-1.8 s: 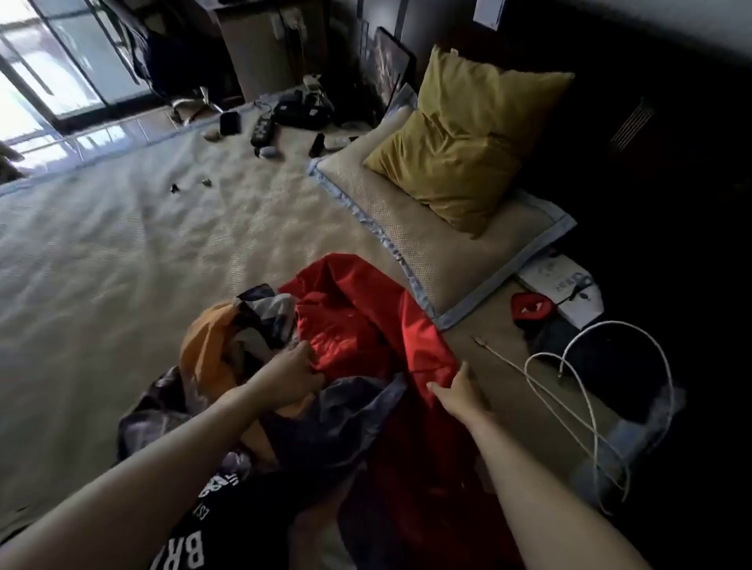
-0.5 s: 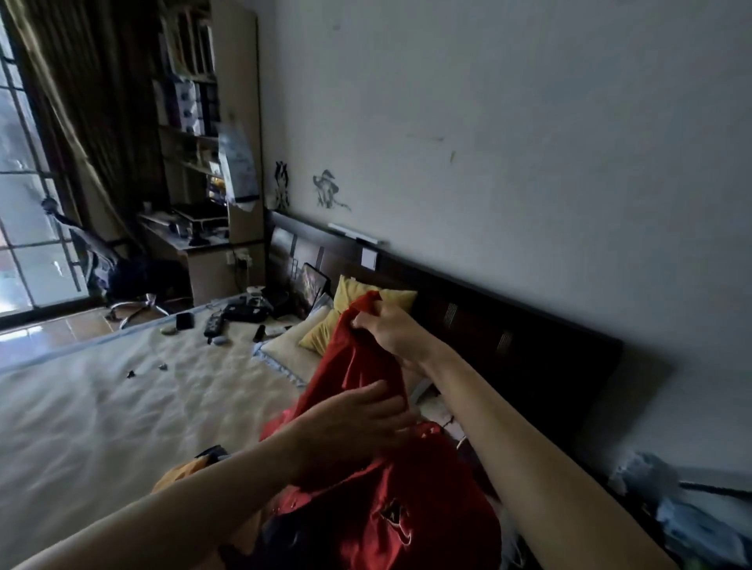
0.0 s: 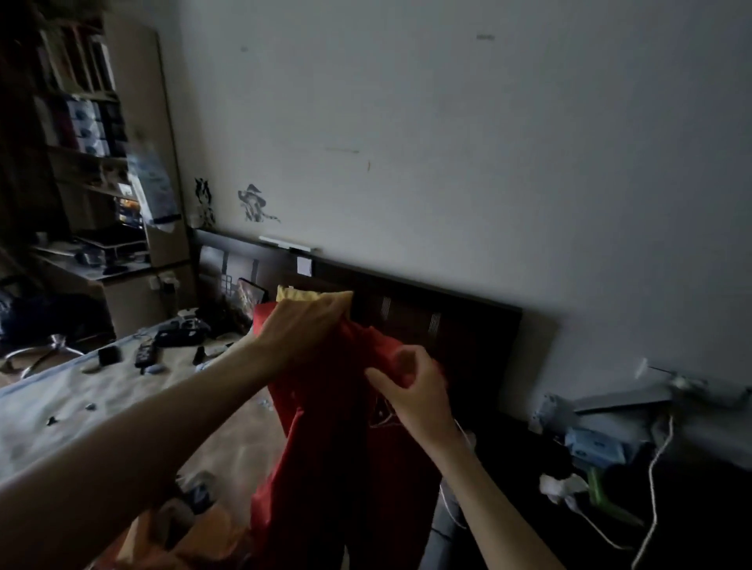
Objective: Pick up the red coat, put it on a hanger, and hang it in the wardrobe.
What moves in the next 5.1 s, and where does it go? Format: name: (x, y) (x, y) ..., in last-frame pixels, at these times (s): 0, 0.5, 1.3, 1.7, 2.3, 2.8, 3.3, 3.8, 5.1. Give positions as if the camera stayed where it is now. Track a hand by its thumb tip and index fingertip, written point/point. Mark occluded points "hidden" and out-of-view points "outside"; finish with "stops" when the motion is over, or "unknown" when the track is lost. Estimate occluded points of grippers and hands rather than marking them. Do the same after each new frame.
red satin coat: (341, 441) (394, 424) (448, 434) (417, 437) (470, 428) (532, 400) (697, 413) outside outside
left hand: (328, 326)/(338, 311) (442, 328)/(438, 341) (392, 324)/(383, 324) (450, 291)/(419, 304) (506, 315)/(465, 317) (568, 309)/(552, 307) (736, 313)/(728, 314) outside outside
right hand: (365, 373)/(385, 363) (450, 391)/(451, 406) (517, 280)/(515, 288) (464, 348)/(472, 348) (515, 327)/(510, 351) (640, 314)/(628, 341) outside outside outside

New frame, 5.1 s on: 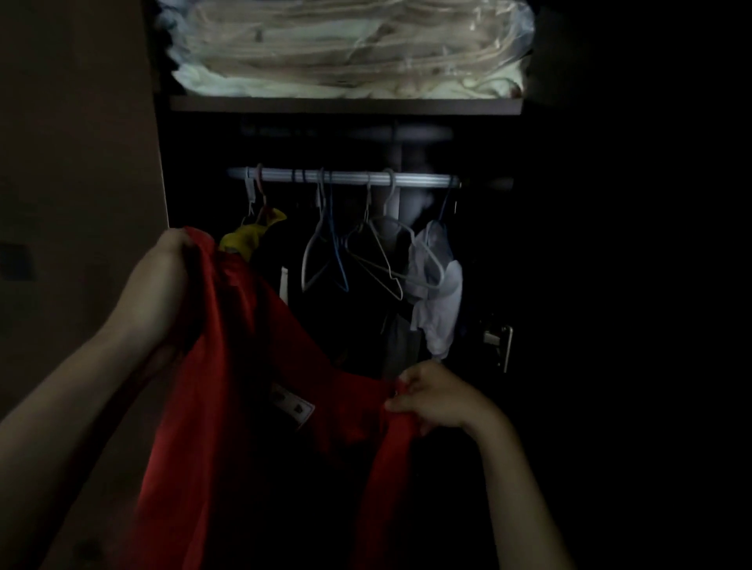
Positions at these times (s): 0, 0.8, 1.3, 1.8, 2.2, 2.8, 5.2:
red satin coat: (270, 435) (245, 407) (224, 426) (224, 482) (158, 513) (142, 524) (45, 436)
pale plastic hanger: (397, 244) (383, 238) (398, 241) (408, 452) outside outside hidden
left hand: (209, 240)/(231, 246) (298, 250)/(277, 288) (277, 254)/(244, 288) (287, 252)/(269, 279) (260, 238)/(229, 273) (232, 200)/(221, 237) unknown
right hand: (385, 404)/(392, 404) (390, 238)/(404, 243) (406, 230)/(415, 243) (425, 493)/(386, 518) outside outside (206, 485)/(243, 426)

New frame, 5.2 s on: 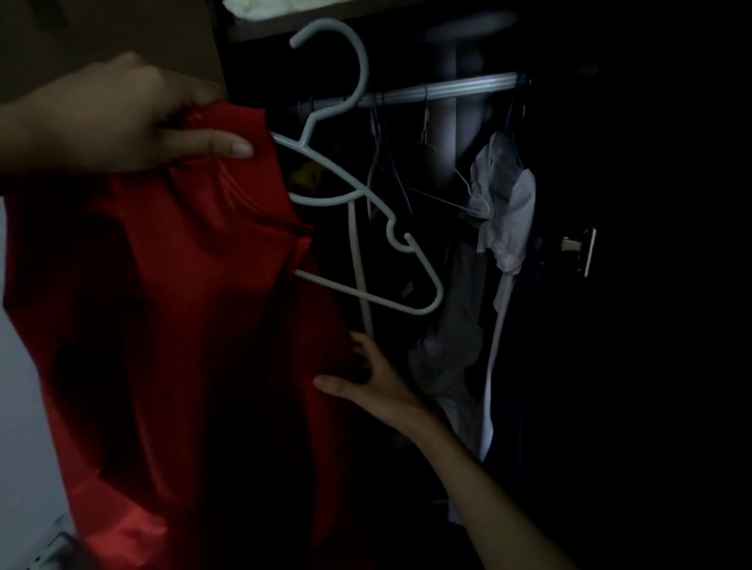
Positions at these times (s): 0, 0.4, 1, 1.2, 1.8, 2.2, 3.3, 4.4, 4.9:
red satin coat: (194, 341) (179, 355) (244, 370) (253, 372) (348, 371) (330, 381) (316, 413) (311, 415) (305, 420)
pale plastic hanger: hidden hidden (264, 214) (278, 183) (335, 122) (348, 168) (349, 233) (343, 230) (340, 231)
right hand: (315, 378)/(335, 337) (335, 348)/(343, 349) (313, 178)/(312, 186) (265, 189)/(272, 211) (303, 238)/(301, 191) (310, 267)/(322, 253) (369, 330)/(375, 312) (357, 317)/(375, 301) (352, 310)/(373, 294)

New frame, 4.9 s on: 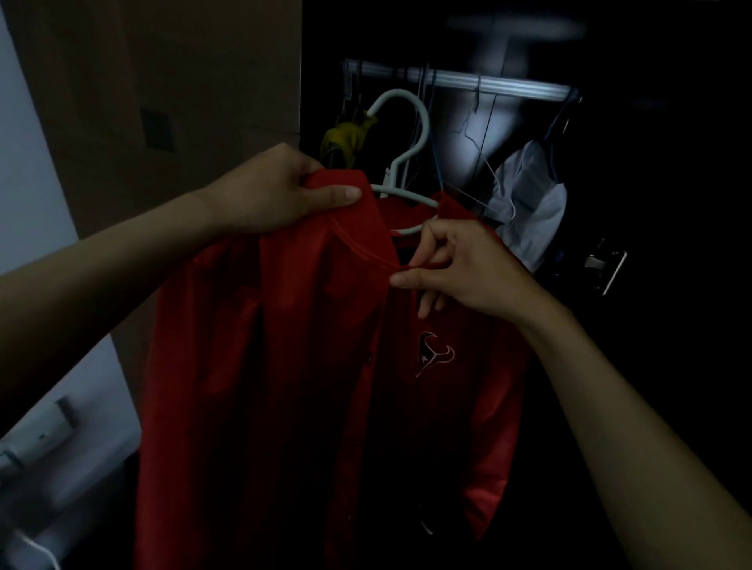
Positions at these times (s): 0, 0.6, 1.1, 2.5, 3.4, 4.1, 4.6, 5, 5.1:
red satin coat: (329, 376) (326, 377) (329, 379) (415, 348) (445, 248) (517, 223) (540, 240) (503, 230) (496, 228)
pale plastic hanger: (399, 197) (398, 202) (394, 199) (539, 229) (515, 106) (617, 181) (630, 196) (581, 190) (571, 188)
bunch of thin empty hangers: (456, 153) (456, 153) (456, 153) (456, 153) (456, 153) (460, 150) (466, 155) (413, 157) (401, 158)
left hand: (360, 187)/(336, 208) (362, 192)/(331, 211) (363, 193)/(334, 216) (485, 218)/(465, 206) (431, 144)/(424, 121) (516, 141)/(517, 132) (515, 170)/(508, 156) unknown
right hand: (394, 279)/(417, 267) (389, 295)/(407, 282) (388, 292)/(406, 264) (497, 171)/(477, 232) (482, 104)/(470, 132) (579, 150)/(561, 189) (606, 167)/(583, 226) unknown

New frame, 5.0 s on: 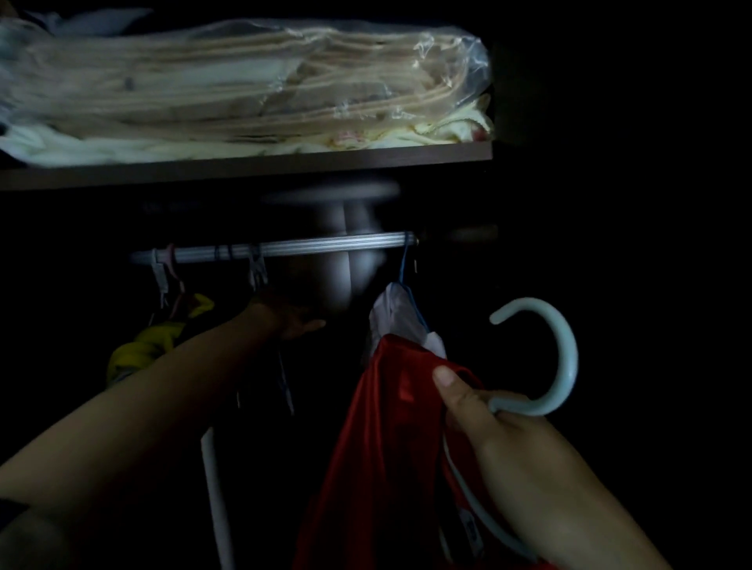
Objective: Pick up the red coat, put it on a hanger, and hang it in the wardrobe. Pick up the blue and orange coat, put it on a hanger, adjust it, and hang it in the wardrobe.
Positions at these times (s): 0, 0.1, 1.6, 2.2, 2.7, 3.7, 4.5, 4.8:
red satin coat: (374, 465) (365, 457) (348, 469) outside hidden hidden hidden hidden
pale plastic hanger: (450, 385) (438, 380) (337, 275) (317, 306) hidden hidden hidden hidden
bunch of thin empty hangers: (260, 341) (244, 345) (219, 344) (144, 418) hidden hidden hidden hidden

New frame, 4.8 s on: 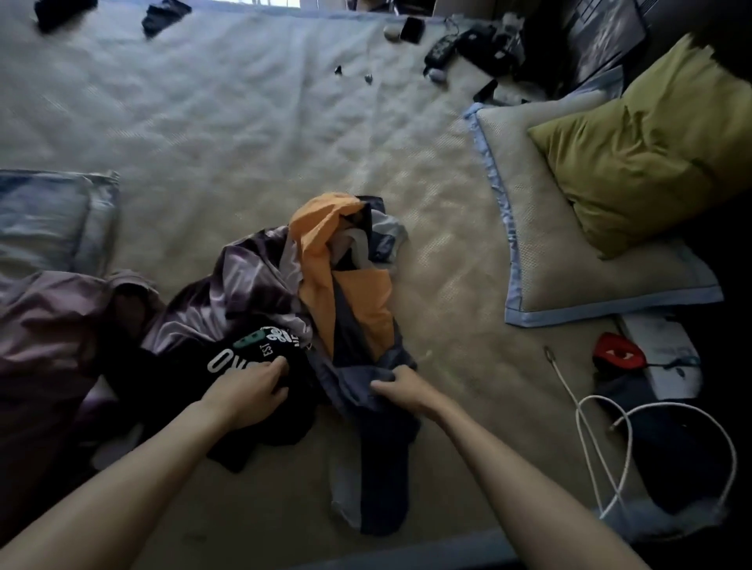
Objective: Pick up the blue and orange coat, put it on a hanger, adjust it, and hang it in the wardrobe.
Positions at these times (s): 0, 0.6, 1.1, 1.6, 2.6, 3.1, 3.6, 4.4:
blue and orange coat: (358, 335) (425, 273) (560, 202) (620, 206) outside outside hidden hidden
left hand: (289, 390)/(282, 375) (362, 164)/(362, 191) unknown
right hand: (375, 384)/(384, 393) (658, 88)/(676, 88) outside unknown

